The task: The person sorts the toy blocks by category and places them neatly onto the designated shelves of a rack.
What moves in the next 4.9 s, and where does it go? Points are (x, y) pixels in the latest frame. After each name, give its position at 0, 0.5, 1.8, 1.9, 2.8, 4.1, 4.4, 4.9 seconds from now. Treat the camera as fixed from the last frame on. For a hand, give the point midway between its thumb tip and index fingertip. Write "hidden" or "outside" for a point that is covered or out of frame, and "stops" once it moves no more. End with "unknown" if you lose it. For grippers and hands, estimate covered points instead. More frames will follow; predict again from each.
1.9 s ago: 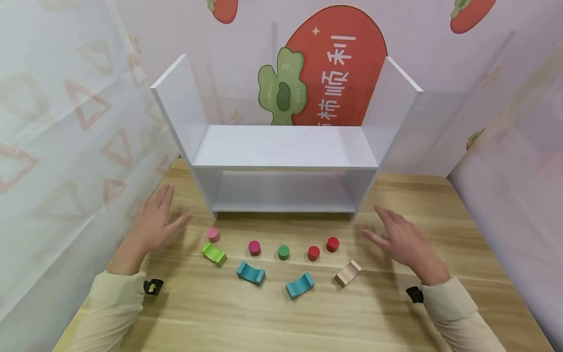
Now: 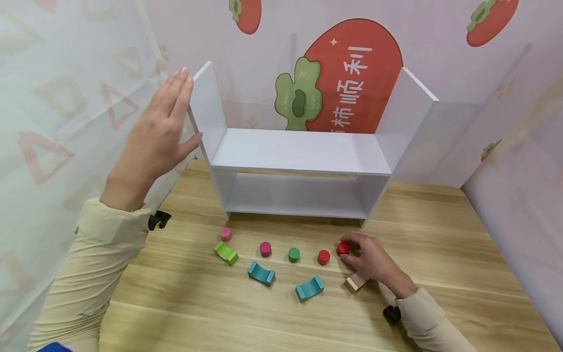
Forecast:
red cylinder block: (343, 249) (339, 242) (275, 213) (267, 211) (236, 201) stops
right hand: (342, 251) (339, 246) (272, 217) (265, 214) (234, 203) (264, 225) (268, 241) (265, 252)

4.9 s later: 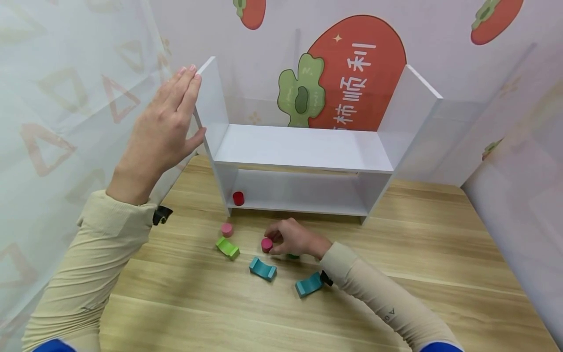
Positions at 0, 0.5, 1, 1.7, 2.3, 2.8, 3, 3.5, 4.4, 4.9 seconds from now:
magenta cylinder block: (267, 244) (267, 242) (264, 220) (258, 199) stops
right hand: (266, 248) (267, 247) (263, 224) (258, 201) (259, 201) (257, 196) (250, 199) (231, 216) (226, 232) (227, 231)

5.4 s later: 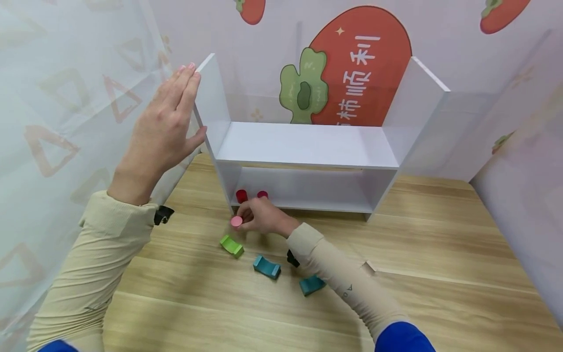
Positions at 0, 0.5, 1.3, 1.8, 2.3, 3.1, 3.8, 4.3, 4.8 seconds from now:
pink cylinder block: (237, 222) (254, 218) (284, 201) stops
green cylinder block: (299, 249) (299, 249) (299, 249) (299, 249) (299, 249) (299, 249) (299, 249) (300, 243) (303, 223)
right hand: (236, 227) (254, 223) (281, 207) (282, 203) (284, 201) (294, 226) (298, 251) (299, 246) (303, 227)

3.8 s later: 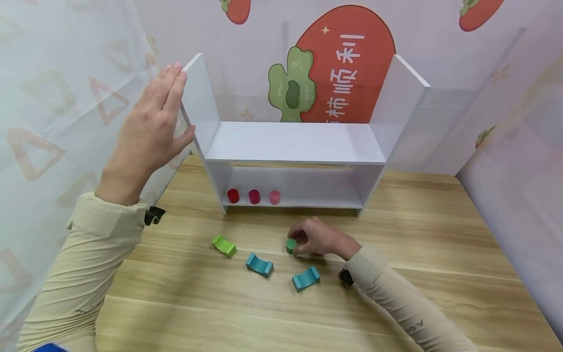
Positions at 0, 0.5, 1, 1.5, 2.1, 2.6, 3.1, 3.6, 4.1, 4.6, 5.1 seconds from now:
green cylinder block: (291, 245) (292, 240) (294, 220) (295, 203) (296, 197) stops
red cylinder block: (320, 248) (320, 248) (320, 248) (320, 248) (320, 248) (320, 248) (320, 248) (320, 248) (320, 248) (321, 247) (321, 233)
right hand: (291, 248) (291, 243) (294, 224) (294, 206) (295, 199) (297, 198) (309, 204) (319, 228) (324, 248) (320, 251) (320, 237)

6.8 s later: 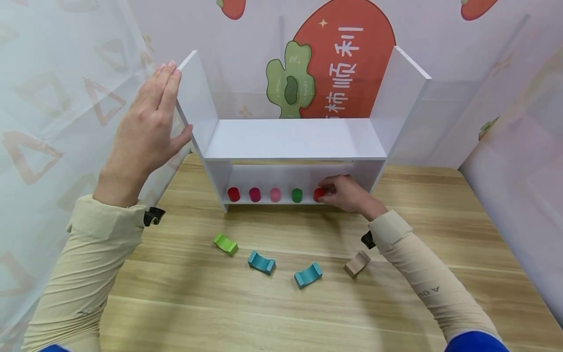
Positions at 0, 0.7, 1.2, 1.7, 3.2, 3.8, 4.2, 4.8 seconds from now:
natural wood arch block: (357, 264) (357, 264) (357, 264) (357, 263) (352, 264) (336, 241) (320, 225) (289, 185)
right hand: (321, 195) (346, 220) (356, 253) (362, 264) (362, 265) (346, 244) (329, 228) (296, 191)

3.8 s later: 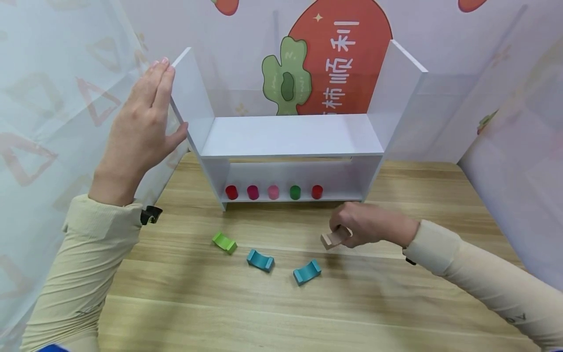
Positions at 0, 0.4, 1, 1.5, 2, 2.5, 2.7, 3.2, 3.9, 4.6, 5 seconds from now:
natural wood arch block: (334, 238) (317, 221) (286, 182) (250, 160) (230, 147) (219, 145) stops
right hand: (345, 240) (326, 225) (293, 188) (260, 163) (242, 148) (230, 146) (229, 145) (228, 147) (242, 149) (265, 230) (262, 257)

